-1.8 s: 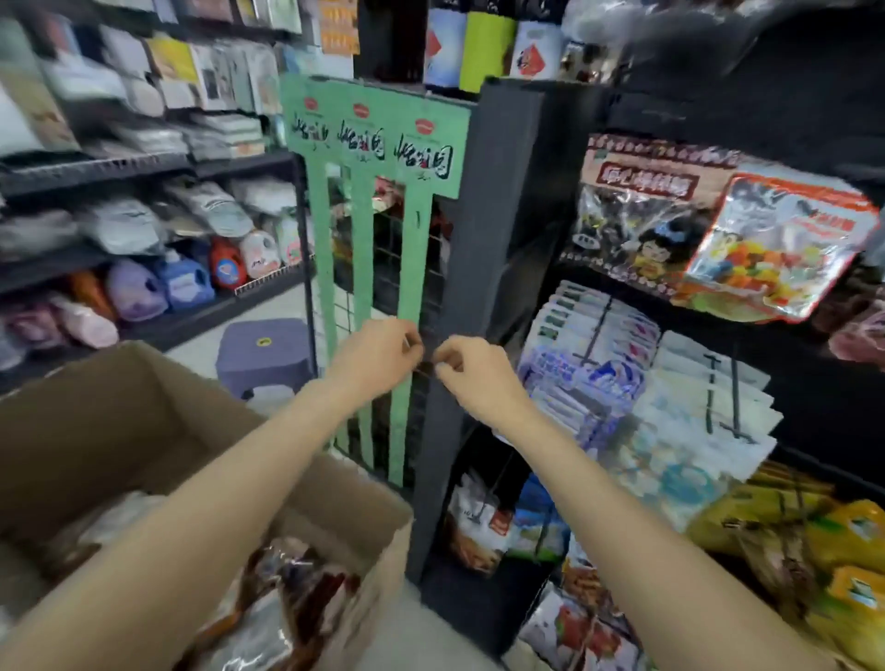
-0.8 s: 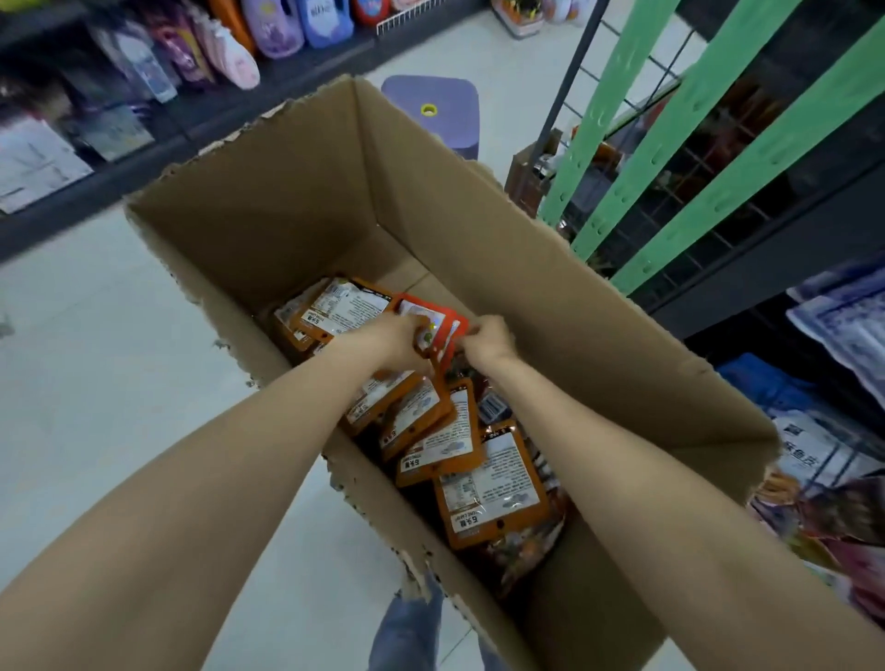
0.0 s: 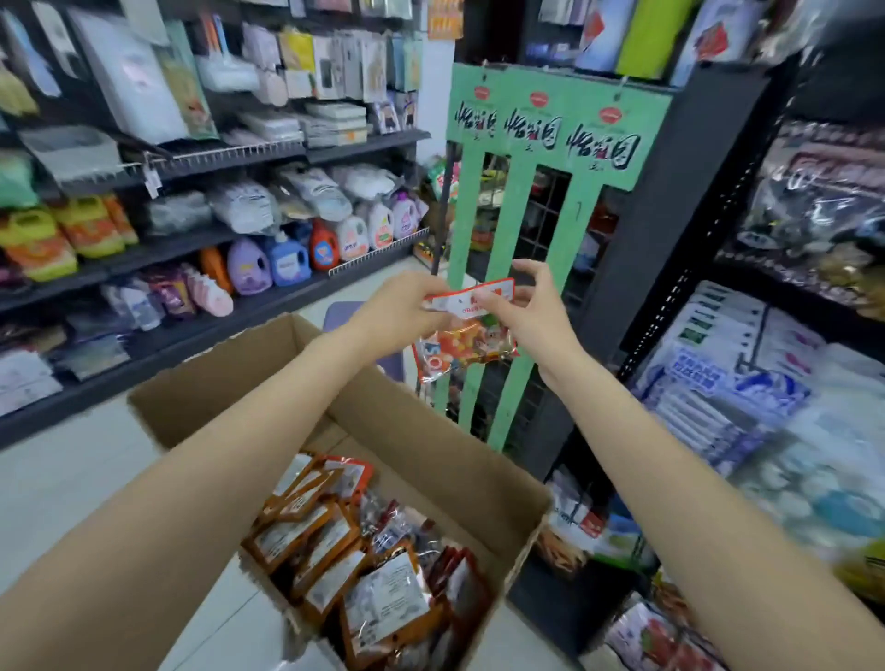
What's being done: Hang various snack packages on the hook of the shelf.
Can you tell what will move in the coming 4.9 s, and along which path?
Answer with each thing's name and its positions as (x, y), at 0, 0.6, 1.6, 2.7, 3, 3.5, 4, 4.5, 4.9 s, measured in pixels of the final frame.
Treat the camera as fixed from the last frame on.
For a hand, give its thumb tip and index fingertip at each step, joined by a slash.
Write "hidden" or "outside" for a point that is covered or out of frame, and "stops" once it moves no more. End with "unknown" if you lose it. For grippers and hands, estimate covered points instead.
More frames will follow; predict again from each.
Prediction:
red-edged colorful jelly bean packet: (466, 332) (852, 292) outside outside stops
red-edged colorful jelly bean packet: (347, 479) (347, 479) (347, 479) (347, 479) (347, 479) (348, 459) (334, 431) (514, 311) outside
left hand: (459, 320)/(453, 321) outside outside (535, 329)/(532, 332) (388, 396)/(399, 360) (342, 495)/(330, 460) (343, 402)/(344, 423) (501, 281)/(508, 281) outside
right hand: (472, 286)/(499, 273) outside outside (577, 341)/(566, 345) (410, 419)/(406, 416) (360, 475)/(361, 467) (346, 405)/(346, 405) (517, 274)/(527, 268) outside

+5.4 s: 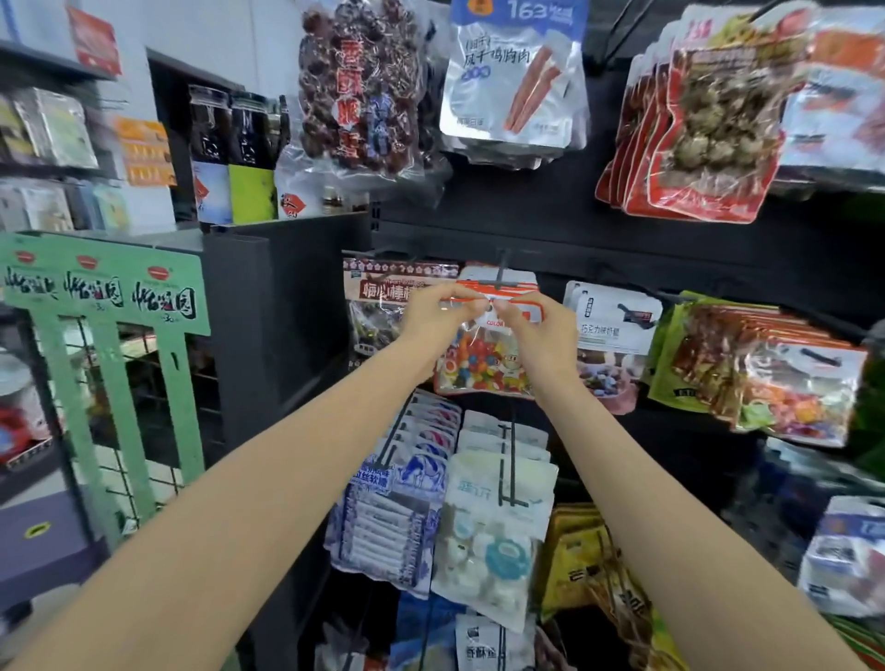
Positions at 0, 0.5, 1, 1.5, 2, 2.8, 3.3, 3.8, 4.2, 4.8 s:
red-edged colorful jelly bean packet: (488, 349) (487, 347) (491, 329) (499, 332) stops
clear lollipop bag with brown and pink header: outside outside outside outside outside outside outside outside (183, 458) (343, 366)
left hand: (487, 306)/(489, 302) (483, 306)/(487, 300) (477, 348)/(483, 289) (419, 358)/(432, 324) (0, 601)/outside outside outside outside (122, 421)/(135, 426) (346, 315)/(360, 304)
right hand: (499, 294)/(497, 295) (506, 301)/(504, 297) (483, 350)/(507, 303) (451, 372)/(448, 359) (67, 579)/(57, 571) outside outside outside/(39, 552) (237, 427)/(251, 394) (368, 311)/(365, 321)

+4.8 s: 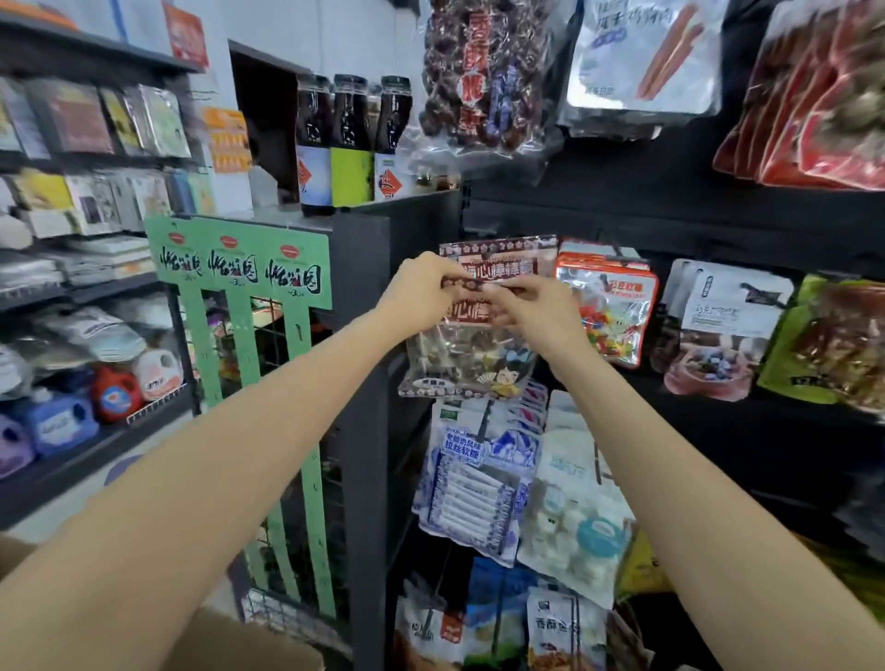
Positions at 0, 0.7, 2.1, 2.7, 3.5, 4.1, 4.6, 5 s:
clear lollipop bag with brown and pink header: (470, 336) (483, 317) (493, 287) (493, 287) (493, 287) (493, 287) hidden hidden
clear lollipop bag with brown and pink header: outside outside outside outside (100, 498) (387, 359) (486, 312) (482, 310)
left hand: (464, 288)/(475, 278) (470, 244)/(469, 244) (140, 553)/(134, 561) outside (52, 462)/(63, 463) (391, 291)/(384, 292) (486, 244)/(483, 245) (481, 236)/(484, 237)
right hand: (489, 284)/(486, 294) (503, 249)/(496, 248) (164, 541)/(150, 553) outside (133, 416)/(103, 429) (401, 291)/(398, 300) (508, 240)/(504, 244) (509, 232)/(502, 238)

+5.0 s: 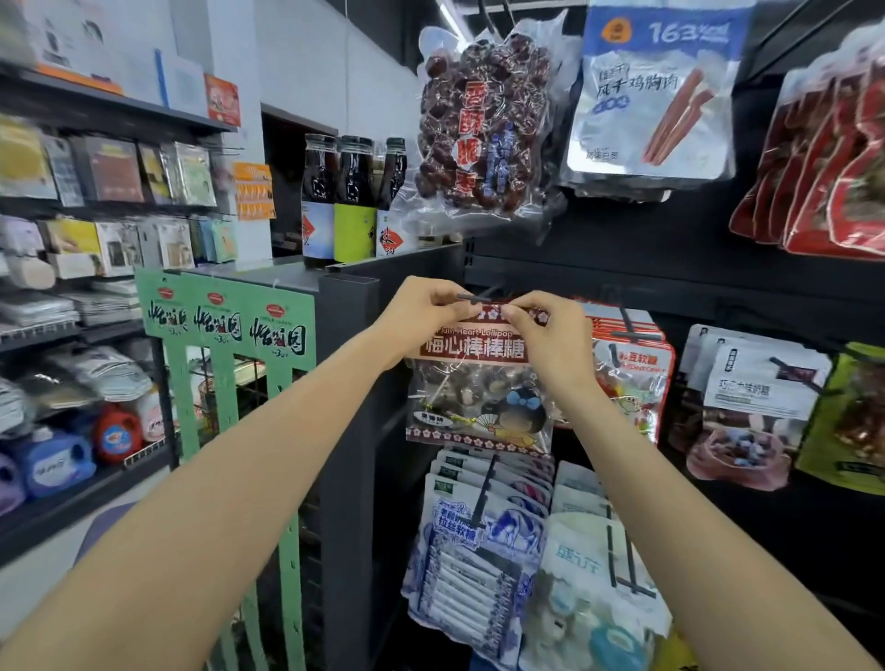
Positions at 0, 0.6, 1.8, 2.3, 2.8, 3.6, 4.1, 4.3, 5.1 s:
clear lollipop bag with brown and pink header: (481, 378) (493, 379) (507, 354) (507, 354) (507, 354) (507, 354) (507, 354) (507, 354) hidden
clear lollipop bag with brown and pink header: hidden hidden hidden outside outside (17, 624) (298, 476) (358, 460) (476, 391)
left hand: (476, 303)/(480, 305) (461, 314)/(466, 307) (281, 483)/(273, 476) outside outside (58, 500)/(35, 461) (288, 425)/(294, 430) (367, 388)/(370, 385) (472, 309)/(474, 313)
right hand: (507, 301)/(500, 306) (524, 316)/(519, 295) (302, 474)/(301, 477) outside outside (115, 543)/(116, 555) (364, 404)/(368, 431) (411, 358)/(445, 361) (504, 319)/(507, 317)

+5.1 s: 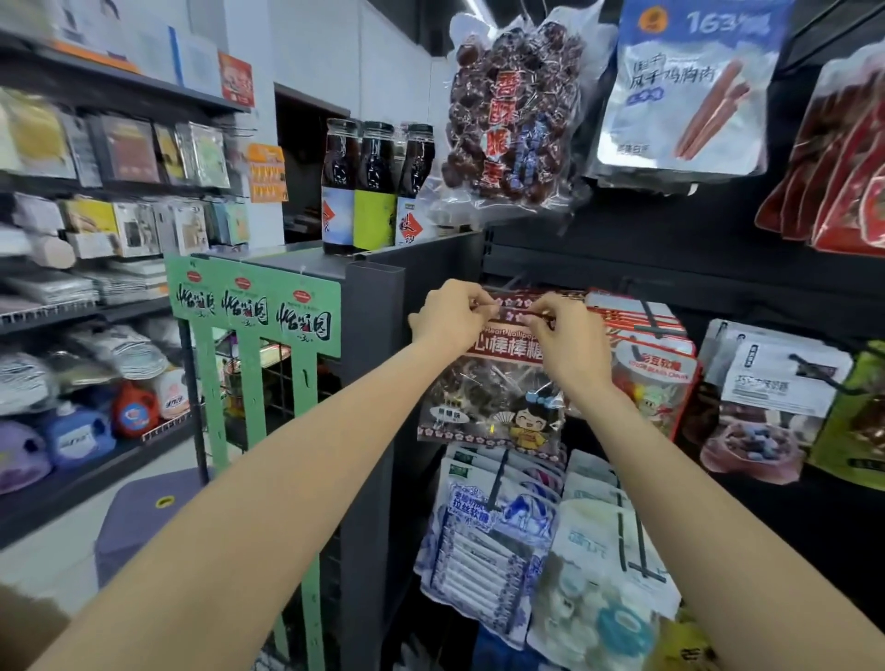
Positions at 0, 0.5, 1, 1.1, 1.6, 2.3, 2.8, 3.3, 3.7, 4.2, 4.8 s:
clear lollipop bag with brown and pink header: (498, 380) (503, 360) (508, 368) stops
small orange-edged silver candy packet: hidden hidden hidden hidden hidden outside outside outside outside (324, 548) (846, 522)
left hand: (495, 299)/(496, 303) (474, 315)/(487, 278) (397, 376)/(401, 364) (336, 421)/(339, 412) outside outside outside outside outside (317, 501)/(316, 485) (845, 438)/(839, 430)
right hand: (527, 310)/(529, 308) (543, 349)/(537, 307) (421, 396)/(415, 381) (364, 425)/(356, 417) outside outside outside outside (72, 660)/outside (362, 526)/(350, 521) (876, 452)/(873, 456)

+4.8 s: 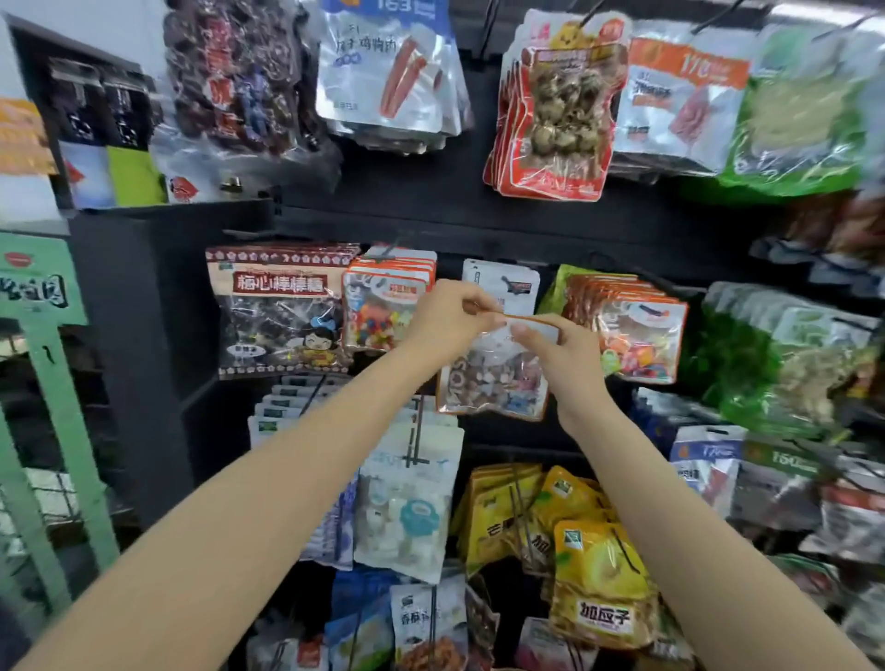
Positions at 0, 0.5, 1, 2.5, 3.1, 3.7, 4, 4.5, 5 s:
small orange-edged silver candy packet: (495, 369) (593, 353) (519, 329) hidden hidden hidden hidden hidden (514, 319)
small orange-edged silver candy packet: hidden hidden hidden hidden outside outside outside (130, 641) (451, 420)
left hand: (503, 318)/(501, 313) (596, 302)/(600, 301) (514, 281)/(521, 278) (115, 598)/(102, 613) outside outside outside (116, 572)/(58, 619) (447, 374)/(450, 366)
right hand: (511, 321)/(507, 323) (611, 306)/(608, 304) (537, 285)/(530, 285) (153, 605)/(149, 612) outside outside outside (123, 586)/(139, 589) (466, 378)/(475, 371)

